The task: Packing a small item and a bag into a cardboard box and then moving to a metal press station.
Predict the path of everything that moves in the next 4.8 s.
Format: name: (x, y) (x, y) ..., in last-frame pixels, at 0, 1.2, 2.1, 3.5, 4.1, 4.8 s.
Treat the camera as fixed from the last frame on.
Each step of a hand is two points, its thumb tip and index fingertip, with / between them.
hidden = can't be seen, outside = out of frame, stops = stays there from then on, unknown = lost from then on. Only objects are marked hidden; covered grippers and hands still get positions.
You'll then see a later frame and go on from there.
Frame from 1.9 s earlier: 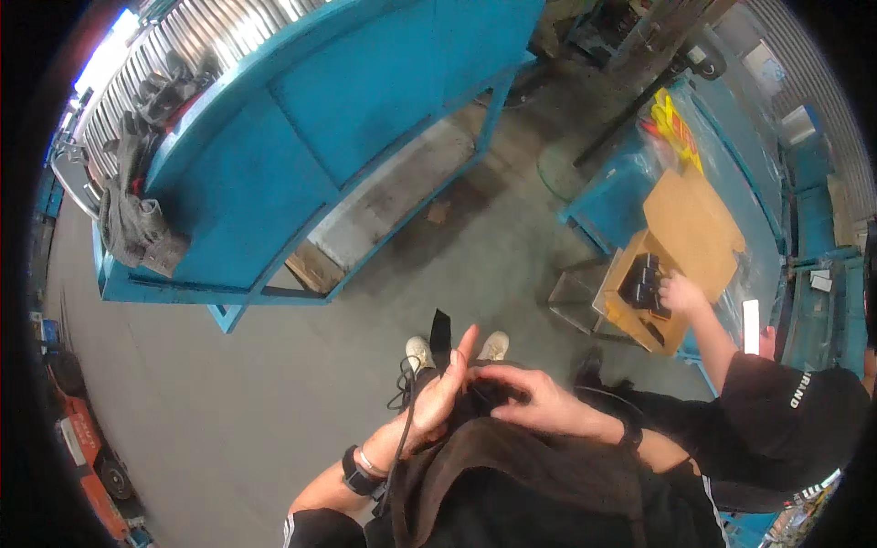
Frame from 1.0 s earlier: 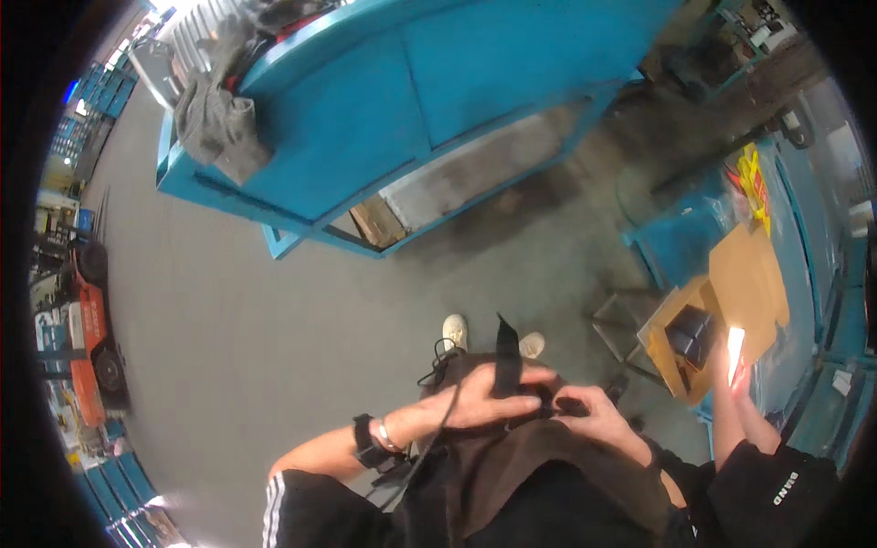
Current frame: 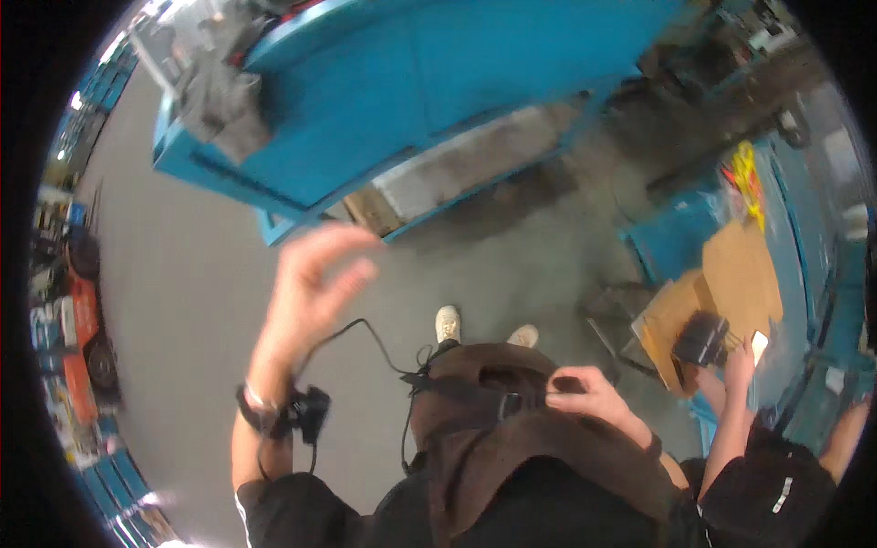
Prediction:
left hand: (370, 268)/(373, 244) (567, 362)/(560, 355) (560, 400)/(558, 375) (605, 385)/(599, 375) (655, 330)/(650, 325) (663, 397)/(656, 390)
right hand: (548, 398)/(552, 397) (574, 373)/(575, 361) (559, 389)/(560, 376) (648, 423)/(658, 397) (744, 390)/(742, 386) (755, 338)/(756, 341)

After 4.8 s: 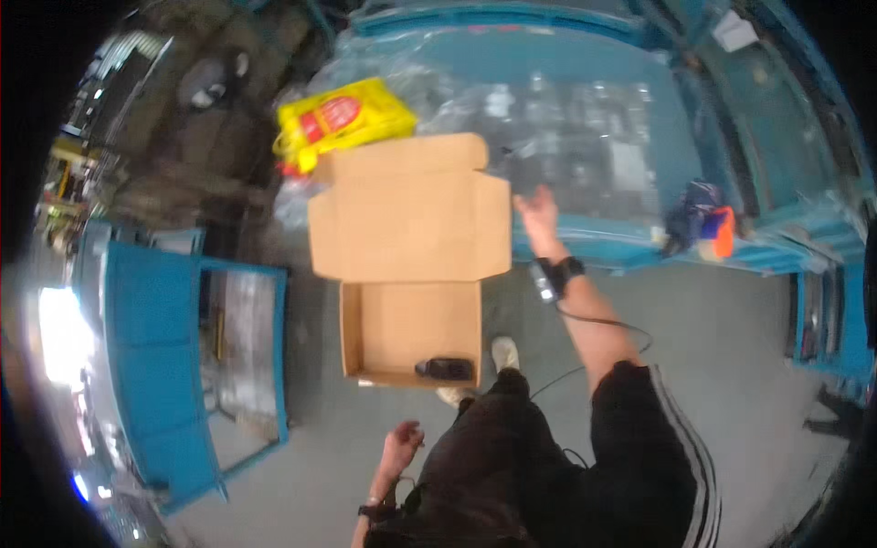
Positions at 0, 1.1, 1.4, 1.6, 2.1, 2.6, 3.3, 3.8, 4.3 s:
cardboard box with hinged lid: (410, 267) (410, 267) (410, 267) (410, 267) (410, 267) (410, 267) (396, 274) (374, 315) (373, 330)
folded navy umbrella: (689, 216) (689, 216) (674, 199) (688, 203) (547, 291) (392, 346) (384, 329) (384, 329) hidden
orange and blue tape dispenser: (718, 233) (700, 227) (692, 226) (709, 231) (696, 230) (697, 231) (701, 221) (704, 214) (704, 214)
yellow bag with red logo: (345, 122) (345, 122) (345, 122) (345, 122) (345, 122) (345, 122) (345, 122) (345, 122) (325, 137)
left hand: (421, 433)/(418, 426) (667, 262)/(659, 229) (657, 246)/(649, 215) (678, 243)/(667, 227) (569, 320)/(540, 310) (429, 329)/(420, 337) (416, 380)/(427, 385) (402, 384)/(376, 394) (427, 339)/(424, 336)
right hand: (515, 198)/(532, 189) (702, 231)/(716, 242) (696, 235)/(689, 235) (709, 241)/(704, 239) (702, 232)/(694, 235) (723, 224)/(728, 222) (472, 168)/(473, 163) (469, 250)/(462, 247) (347, 174)/(342, 153)

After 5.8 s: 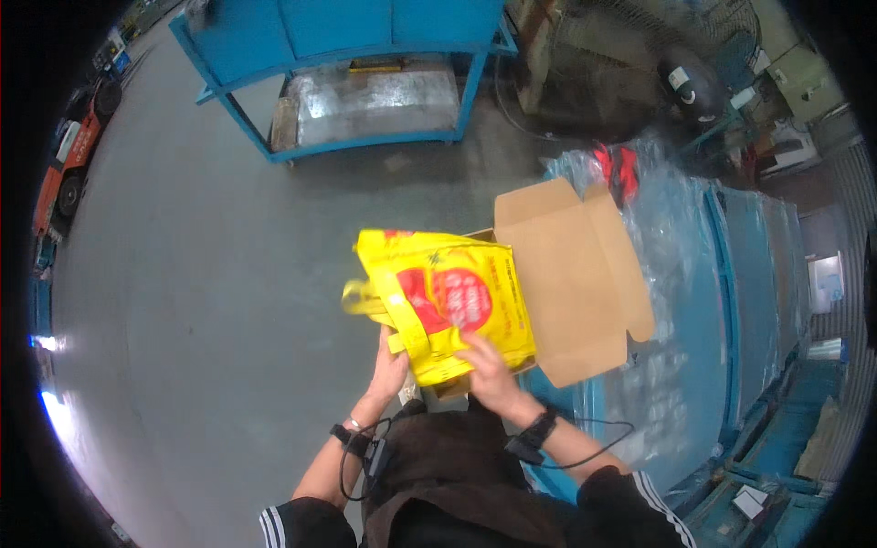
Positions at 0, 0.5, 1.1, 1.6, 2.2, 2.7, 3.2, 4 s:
cardboard box with hinged lid: (534, 290) (532, 279) (526, 281) (453, 307) (446, 303) (451, 313) (443, 312) (443, 312)
left hand: (415, 340)/(401, 310) (483, 356)/(465, 317) (467, 352)/(453, 322) (341, 335)/(360, 338) (421, 381)/(409, 352) (419, 380)/(408, 357) (338, 445)/(333, 430) (115, 361)/(110, 345)
right hand: (473, 366)/(460, 352) (519, 311)/(530, 285) (637, 321)/(635, 312) (394, 389)/(393, 379) (434, 356)/(444, 316) (551, 289)/(558, 274) (537, 406)/(534, 391) (185, 455)/(170, 426)

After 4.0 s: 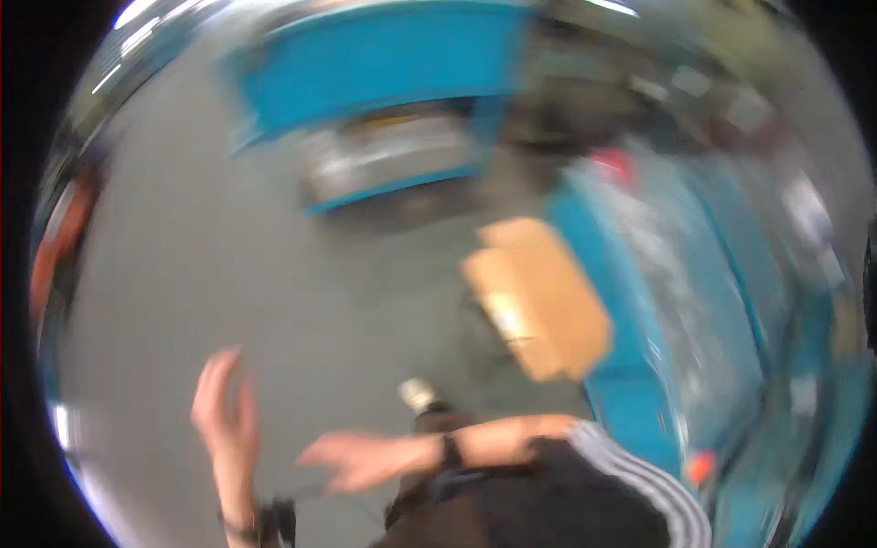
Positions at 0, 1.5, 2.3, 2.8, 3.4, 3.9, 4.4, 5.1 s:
left hand: (250, 380)/(245, 356) (132, 197)/(131, 196) (142, 106)/(142, 104) (150, 82)/(153, 78) (130, 88)/(128, 90) (156, 134)/(156, 138) (172, 113)/(174, 114) (222, 27)/(226, 32)
right hand: (346, 486)/(316, 459) (195, 146)/(196, 143) (133, 141)/(138, 139) (145, 109)/(147, 109) (290, 21)/(298, 24) (237, 65)/(239, 67) (233, 54)/(235, 56) (248, 35)/(250, 35)

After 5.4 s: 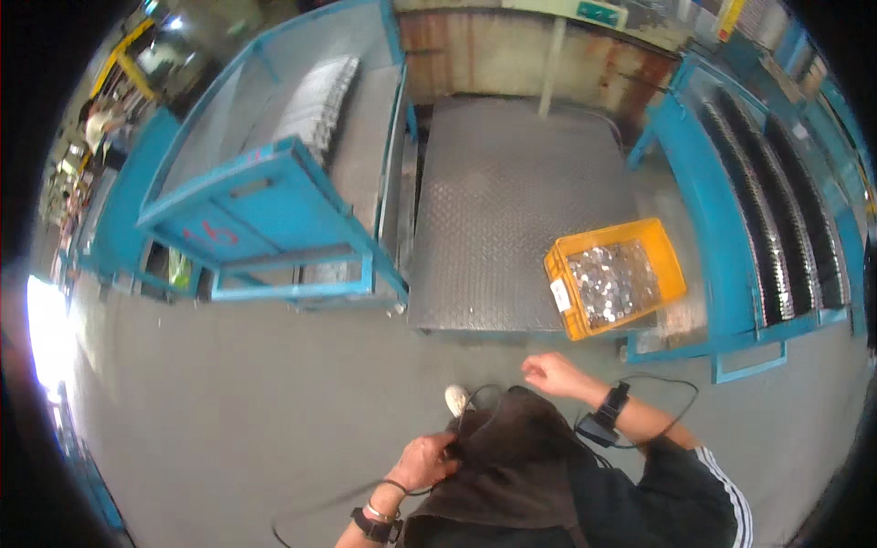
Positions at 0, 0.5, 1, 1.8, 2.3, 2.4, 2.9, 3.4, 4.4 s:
left hand: (456, 461)/(453, 445) (440, 414)/(447, 400) (458, 300)/(460, 303) (384, 42)/(385, 68) outside/(362, 1) outside outside outside (451, 7)/(449, 11)
right hand: (528, 374)/(526, 366) (501, 296)/(508, 265) (514, 252)/(524, 234) (529, 53)/(520, 50) outside outside outside outside (635, 5)/(634, 9)

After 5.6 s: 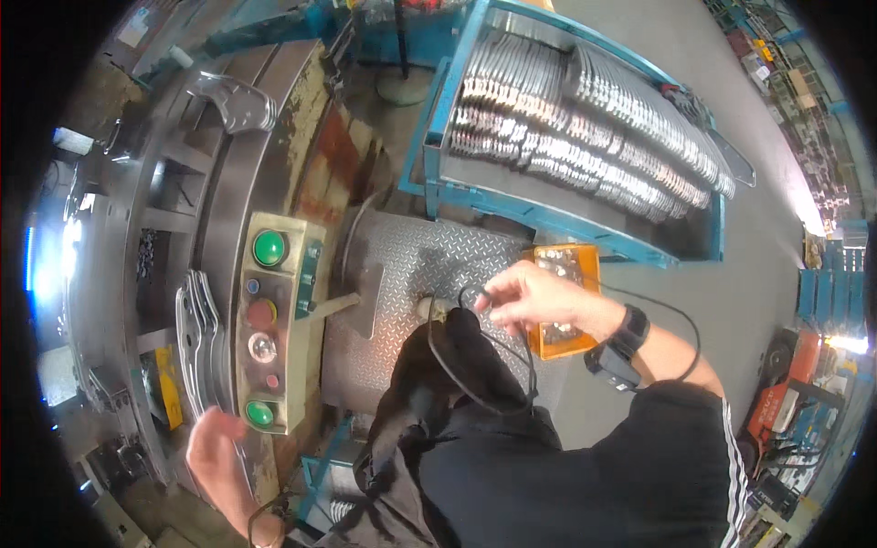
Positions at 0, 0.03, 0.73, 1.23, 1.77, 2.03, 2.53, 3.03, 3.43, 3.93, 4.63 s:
left hand: (232, 440)/(224, 421) (213, 438)/(205, 417) (206, 516)/(200, 508) outside (282, 531)/(272, 530) (330, 515)/(320, 509) outside (206, 485)/(205, 479) (211, 475)/(205, 469) (203, 477)/(194, 460) (266, 399)/(255, 392)
right hand: (494, 320)/(482, 315) (490, 327)/(478, 323) (357, 496)/(338, 498) outside outside outside outside outside (345, 545)/outside outside (342, 536)/outside

